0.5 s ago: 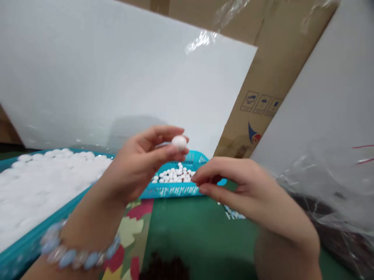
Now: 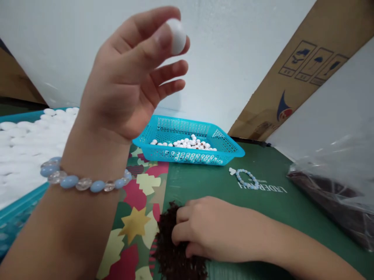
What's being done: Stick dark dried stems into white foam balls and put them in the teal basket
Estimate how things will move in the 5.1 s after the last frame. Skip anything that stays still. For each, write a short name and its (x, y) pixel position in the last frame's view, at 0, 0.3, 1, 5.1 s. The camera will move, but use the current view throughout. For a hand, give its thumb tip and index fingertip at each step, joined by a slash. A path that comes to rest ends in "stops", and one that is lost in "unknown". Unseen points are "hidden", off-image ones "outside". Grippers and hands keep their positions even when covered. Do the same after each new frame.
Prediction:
white foam ball: (175, 37) (193, 53) (189, 71) hidden
left hand: (170, 29)/(183, 19) (186, 46)/(203, 38) (189, 81)/(192, 42) unknown
right hand: (185, 254)/(178, 245) (178, 250)/(178, 249) (197, 210)/(197, 220) unknown

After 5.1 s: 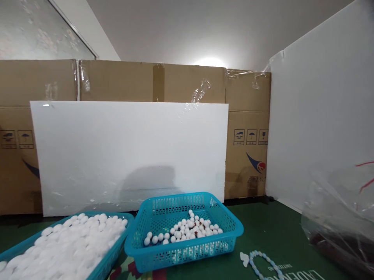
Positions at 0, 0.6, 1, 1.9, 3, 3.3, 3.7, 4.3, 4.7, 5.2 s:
white foam ball: hidden hidden (155, 216) (202, 236) (205, 238) (205, 240) (205, 242) (209, 249) (210, 247) (216, 250)
dark dried stem: hidden hidden hidden hidden (214, 247) (215, 248) (215, 247) (219, 252) (221, 252) (225, 254)

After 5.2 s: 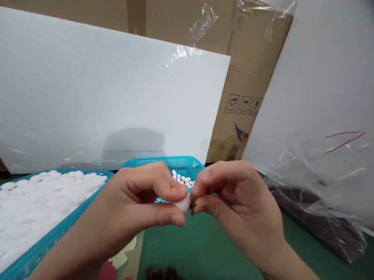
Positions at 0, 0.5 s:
white foam ball: (183, 203) (199, 208)
dark dried stem: (192, 207) (207, 206)
left hand: (187, 217)/(185, 217) (213, 219)/(199, 225)
right hand: (194, 195)/(205, 189) (213, 198)/(208, 193)

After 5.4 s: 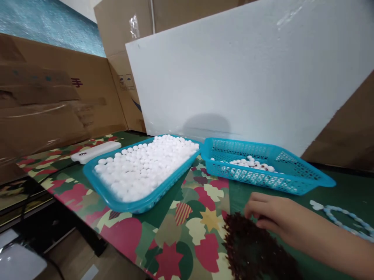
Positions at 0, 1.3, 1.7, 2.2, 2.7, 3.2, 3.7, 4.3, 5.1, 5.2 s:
white foam ball: hidden hidden hidden (178, 165) (235, 182) (241, 183) (238, 188) (241, 194) (237, 197) (238, 197)
right hand: (263, 217)/(252, 228) (250, 201)/(236, 214) (252, 195)/(242, 204) (250, 193)/(244, 200) (258, 194)/(257, 189) (252, 194)/(262, 190) (256, 195)/(269, 195) (259, 202)/(281, 205) (254, 197)/(272, 191) (254, 197)/(271, 191)

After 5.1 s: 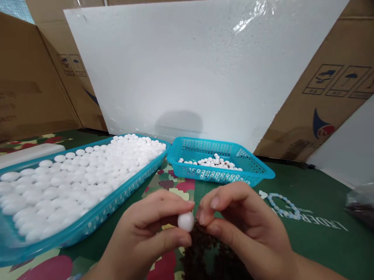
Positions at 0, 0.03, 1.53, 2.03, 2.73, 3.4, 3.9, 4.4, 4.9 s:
white foam ball: (186, 222) (186, 222) (187, 229) (187, 230) (187, 229) (187, 234) (186, 231) (186, 229) (189, 215)
dark dried stem: hidden hidden (196, 235) (198, 235) (197, 234) (196, 238) (194, 234) (192, 231) (190, 221)
left hand: (196, 234)/(198, 208) (196, 236)/(198, 208) (201, 253)/(196, 225) (199, 250)/(194, 222) (199, 252)/(194, 222) (197, 257)/(190, 250) (191, 241)/(188, 248) (199, 240)/(190, 246) (195, 228)/(197, 216)
right hand: (203, 220)/(217, 217) (203, 221)/(216, 216) (203, 228)/(214, 227) (206, 229)/(220, 227) (200, 225)/(214, 229) (208, 225)/(217, 248) (210, 239)/(211, 255) (195, 228)/(202, 238) (196, 204)/(201, 219)

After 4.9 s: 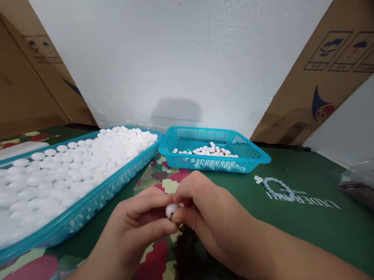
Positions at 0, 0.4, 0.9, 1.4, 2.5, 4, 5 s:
white foam ball: (172, 211) (168, 201) (170, 213) (170, 221) (169, 215) (167, 222) (170, 233)
dark dried stem: (172, 219) (162, 207) hidden hidden (168, 221) (172, 212) (174, 226)
left hand: (180, 224)/(181, 211) (169, 206)/(169, 190) (164, 221)/(164, 200) (172, 232)/(165, 223) (174, 221)/(155, 224) (167, 235)/(161, 214) (168, 241)/(174, 243)
right hand: (180, 199)/(184, 215) (170, 222)/(172, 203) (175, 214)/(166, 205) (178, 218)/(165, 217) (175, 209)/(160, 215) unknown

